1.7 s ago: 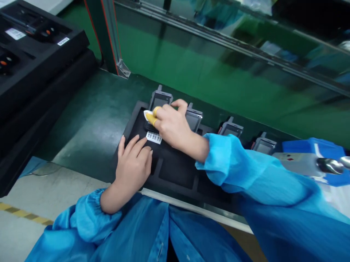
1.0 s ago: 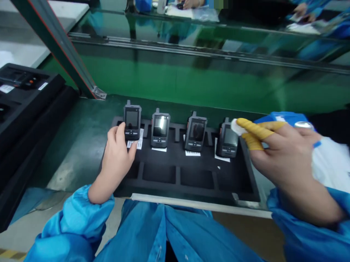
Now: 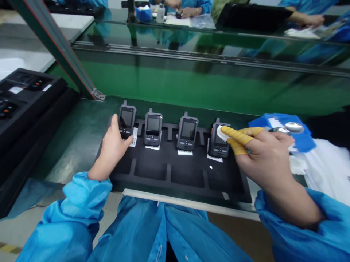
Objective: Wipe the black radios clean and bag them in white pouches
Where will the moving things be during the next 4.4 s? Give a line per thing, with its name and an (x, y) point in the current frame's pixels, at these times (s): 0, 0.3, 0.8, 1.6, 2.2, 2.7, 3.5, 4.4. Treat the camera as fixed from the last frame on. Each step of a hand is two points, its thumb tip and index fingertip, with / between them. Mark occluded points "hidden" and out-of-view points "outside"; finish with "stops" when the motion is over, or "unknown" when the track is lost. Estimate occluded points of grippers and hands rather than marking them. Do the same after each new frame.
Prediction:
small white wiping cloth: (222, 132) (152, 120) (126, 114) (136, 138) (155, 118) (148, 136) (159, 150) (159, 155)
left hand: (129, 137)/(114, 114) (130, 149)/(128, 142) (133, 151)/(132, 147) (132, 151)/(133, 149) (153, 160)/(156, 158) (152, 160)/(154, 156) (156, 152)/(154, 154) (149, 154)/(145, 155)
right hand: (229, 139)/(220, 133) (162, 120)/(154, 121) (130, 117)/(130, 122) (146, 138)/(138, 143) (163, 117)/(155, 117) (155, 139)/(149, 142) (161, 149)/(160, 146) (168, 144)/(170, 140)

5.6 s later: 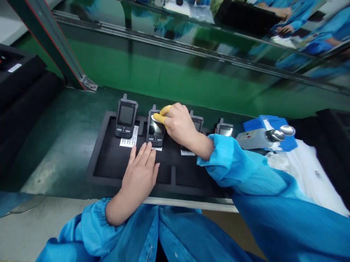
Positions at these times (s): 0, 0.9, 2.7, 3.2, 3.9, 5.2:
small white wiping cloth: (154, 116) (122, 117) (194, 165) (238, 164) (199, 126) (255, 157)
right hand: (160, 117)/(153, 119) (124, 119)/(128, 124) (205, 171)/(193, 165) (251, 174)/(236, 165) (214, 130)/(198, 129) (259, 164)/(249, 157)

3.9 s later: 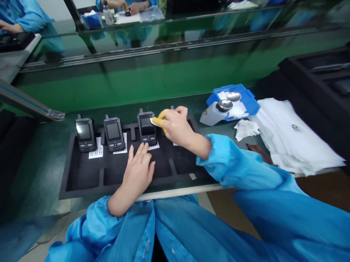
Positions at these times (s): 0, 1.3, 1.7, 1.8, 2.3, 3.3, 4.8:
small white wiping cloth: (153, 121) (216, 132) (214, 139) stops
black radio: (178, 122) (178, 122) (178, 122) (178, 122) (178, 122) (178, 122) (200, 110)
white pouch: (295, 135) (295, 135) (289, 121) (289, 121) (321, 103) (165, 179) (167, 176)
left hand: (152, 160)/(153, 160) (151, 162)/(152, 161) (151, 164)/(150, 159) (149, 163)/(149, 158) (164, 164)/(165, 157) (164, 139)/(160, 145) (170, 148)/(165, 154)
right hand: (162, 121)/(153, 124) (219, 138)/(211, 134) (301, 114)/(298, 113) (299, 114)/(299, 114) (322, 96)/(313, 98) (176, 134)/(173, 121) unknown

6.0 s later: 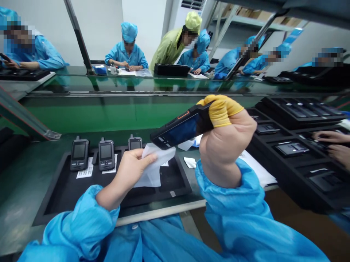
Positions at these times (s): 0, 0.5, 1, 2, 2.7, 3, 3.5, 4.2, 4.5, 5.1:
black radio: (182, 127) (178, 130) (181, 132) (182, 127) (181, 127) (183, 131) (186, 125) (177, 132) (180, 136) (177, 143)
white pouch: (154, 164) (154, 166) (149, 167) (156, 157) (154, 155) (152, 158) (154, 160) (152, 162) (149, 163) (158, 163)
left hand: (160, 154)/(156, 158) (160, 158)/(154, 163) (155, 152)/(151, 158) (155, 151)/(151, 160) (153, 146)/(150, 151) (153, 149)/(151, 157) (153, 145)/(152, 155) (157, 150)/(154, 151) (155, 148)/(156, 152) (158, 145)/(160, 144)
right hand: (220, 100)/(212, 97) (209, 104)/(200, 103) (214, 103)/(208, 102) (215, 98)/(210, 95) (226, 98)/(216, 90) (222, 104)/(215, 101) (236, 96)/(229, 90) (211, 104)/(201, 103) (204, 111)/(198, 109) (176, 121)/(172, 122)

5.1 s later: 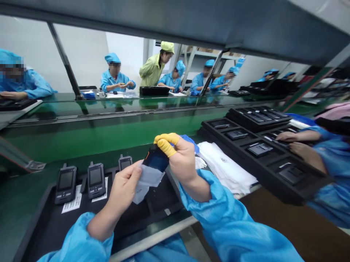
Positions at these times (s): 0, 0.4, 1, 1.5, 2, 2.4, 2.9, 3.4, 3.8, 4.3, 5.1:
black radio: (155, 162) (159, 166) (154, 172) (153, 173) (159, 179) (158, 175) (158, 182) stops
white pouch: (147, 181) (149, 178) (152, 183) (157, 165) (157, 176) (158, 171) (157, 176) (156, 184) stops
white pouch: (225, 167) (225, 167) (225, 167) (225, 167) (225, 167) (225, 167) (225, 167) (218, 159) (145, 159) (119, 189) (108, 201)
left hand: (144, 164)/(148, 162) (144, 161)/(147, 159) (148, 160)/(151, 159) (151, 151)/(155, 152) (164, 178)/(154, 169) (160, 181)/(153, 170) (156, 182)/(147, 163) (162, 182)/(156, 172) (155, 166)/(158, 162) (120, 171)/(124, 177) (116, 183)/(109, 186)
right hand: (155, 142)/(153, 143) (160, 149)/(158, 149) (149, 152)/(150, 152) (153, 188)/(145, 166) (158, 161)/(159, 166) (164, 152)/(164, 141) (218, 146)/(218, 141) (225, 152)/(225, 152) (161, 175)/(159, 177) (139, 161)/(138, 156) (126, 143)/(126, 146)

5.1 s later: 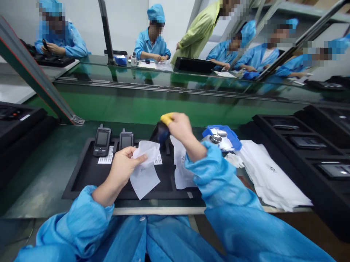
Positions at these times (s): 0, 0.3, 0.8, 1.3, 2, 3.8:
black radio: (160, 134) (185, 119) (185, 129) (183, 138) (174, 145) (168, 162)
white pouch: (145, 170) (152, 168) (156, 170) (159, 171) (172, 164) (168, 161)
white pouch: (271, 173) (271, 173) (271, 173) (271, 173) (271, 173) (264, 153)
left hand: (152, 155)/(142, 156) (159, 154)/(150, 155) (161, 152)/(154, 155) (168, 157)/(163, 157) (168, 145)/(166, 138) (184, 143)/(176, 140)
right hand: (161, 117)/(160, 121) (223, 84)/(197, 80) (214, 102)/(198, 103) (197, 107)/(189, 112) (171, 128)/(168, 130) (274, 145)/(269, 144)

